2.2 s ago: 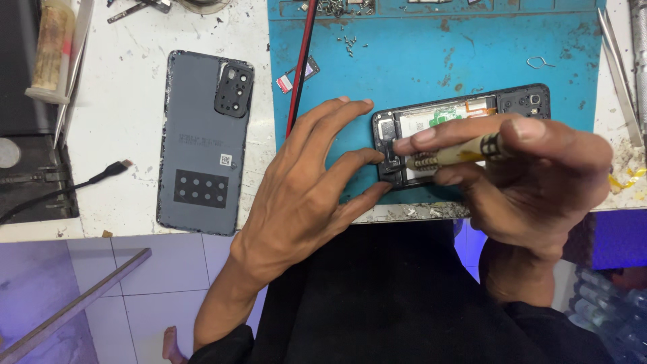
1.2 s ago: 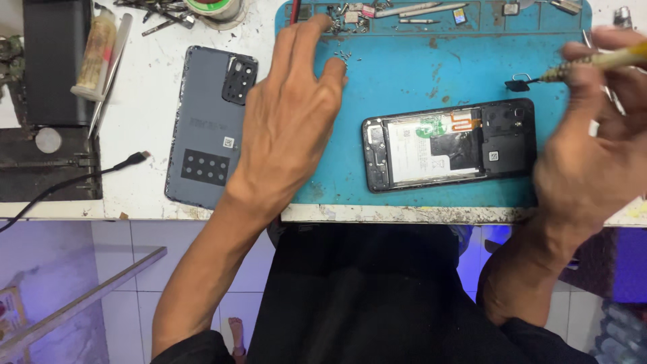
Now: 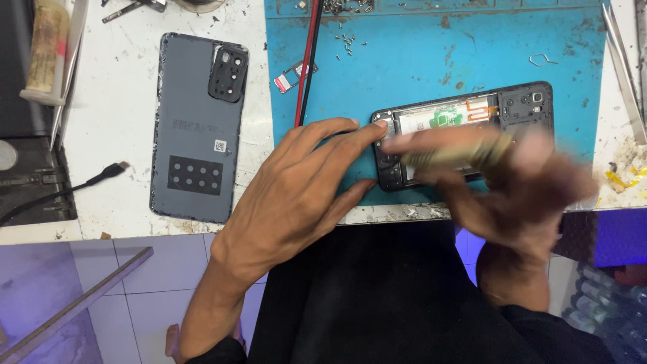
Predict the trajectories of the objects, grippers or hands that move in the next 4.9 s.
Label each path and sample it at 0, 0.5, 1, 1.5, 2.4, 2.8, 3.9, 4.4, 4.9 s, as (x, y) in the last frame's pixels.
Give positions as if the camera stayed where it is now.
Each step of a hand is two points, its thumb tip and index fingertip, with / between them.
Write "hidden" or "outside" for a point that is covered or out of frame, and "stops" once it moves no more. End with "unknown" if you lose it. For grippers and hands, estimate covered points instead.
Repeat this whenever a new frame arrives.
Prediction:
cream and yellow precision screwdriver: (460, 154) (434, 176) (421, 160) (432, 168) (451, 179) (438, 173) (426, 167) (441, 166) (491, 138)
left hand: (374, 188)/(381, 124) (405, 196)/(417, 114) (417, 206)/(407, 91) (417, 197)/(425, 88) (391, 203)/(380, 80) (394, 205)/(379, 82) (393, 201)/(372, 85) (392, 201)/(370, 83) (386, 182)/(380, 147)
right hand: (420, 164)/(532, 120) (451, 177)/(482, 152) (445, 165)/(460, 155) (434, 154)/(457, 149) (455, 206)/(453, 187) (455, 188)/(461, 178) (455, 160)/(460, 156) (434, 172)/(469, 144) (466, 142)/(589, 97)

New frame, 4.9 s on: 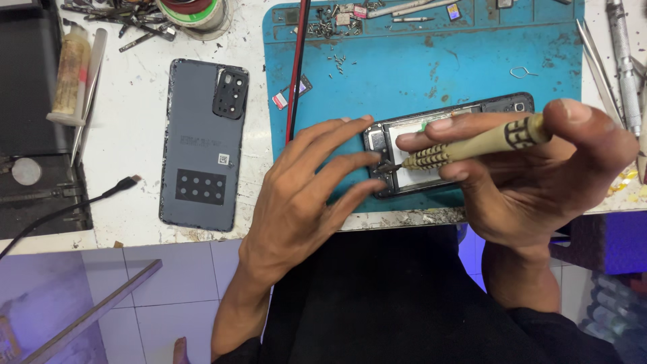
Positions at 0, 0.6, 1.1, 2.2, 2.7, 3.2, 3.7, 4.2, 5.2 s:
cream and yellow precision screwdriver: (473, 147) (467, 112) (450, 117) (412, 153) (402, 153) (394, 154) (389, 150) (396, 148) (415, 147)
left hand: (380, 190)/(373, 157) (354, 154)/(350, 140) (347, 127)/(338, 117) (324, 107)/(336, 76) (336, 133)/(347, 83) (319, 113)/(321, 68) (395, 168)/(381, 75) (390, 174)/(356, 83) (386, 182)/(365, 101)
right hand: (453, 151)/(555, 108) (447, 119)/(543, 81) (422, 124)/(513, 81) (418, 140)/(436, 125) (397, 148)/(412, 129) (406, 135)/(419, 124) (422, 131)/(419, 120) (427, 134)/(430, 122) (441, 135)/(441, 116)

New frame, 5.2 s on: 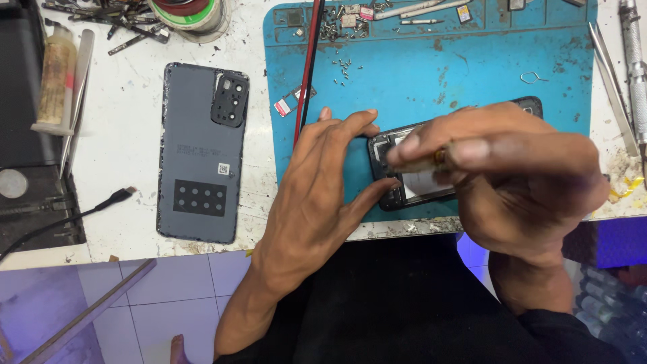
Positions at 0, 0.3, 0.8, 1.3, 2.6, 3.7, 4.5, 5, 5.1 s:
cream and yellow precision screwdriver: (427, 161) (434, 130) (493, 99) (456, 81) (405, 131) (420, 110) (428, 127) (442, 99) (456, 95)
left hand: (392, 189)/(372, 109) (385, 191)/(367, 113) (371, 167)/(361, 118) (345, 124)/(342, 75) (370, 150)/(378, 81) (402, 177)/(351, 66) (388, 157)/(352, 71) (385, 157)/(350, 75) (382, 155)/(351, 77)
right hand: (452, 146)/(458, 131) (419, 141)/(469, 84) (460, 102)/(646, 13) (431, 102)/(525, 44) (408, 148)/(429, 118) (438, 111)/(442, 86) (439, 125)/(471, 93) (436, 103)/(510, 48) (452, 102)/(544, 28)

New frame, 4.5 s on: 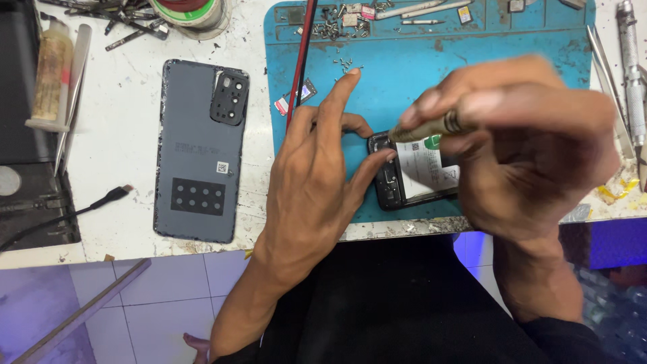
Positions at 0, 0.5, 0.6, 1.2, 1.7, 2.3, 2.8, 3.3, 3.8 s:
cream and yellow precision screwdriver: (430, 127) (443, 99) (457, 95) (465, 79) (455, 91) (425, 128) (424, 129) (430, 111) (430, 108)
left hand: (387, 157)/(353, 70) (384, 158)/(351, 75) (382, 156)/(352, 76) (345, 114)/(329, 60) (342, 109)/(329, 61) (404, 176)/(399, 91) (419, 159)/(377, 50) (394, 164)/(361, 63) (396, 164)/(355, 72)
right hand: (440, 125)/(473, 94) (437, 103)/(512, 49) (453, 103)/(546, 30) (462, 90)/(543, 35) (425, 113)/(488, 64) (448, 133)/(455, 102) (448, 113)/(480, 94) (431, 126)/(464, 73) (459, 119)/(451, 65)

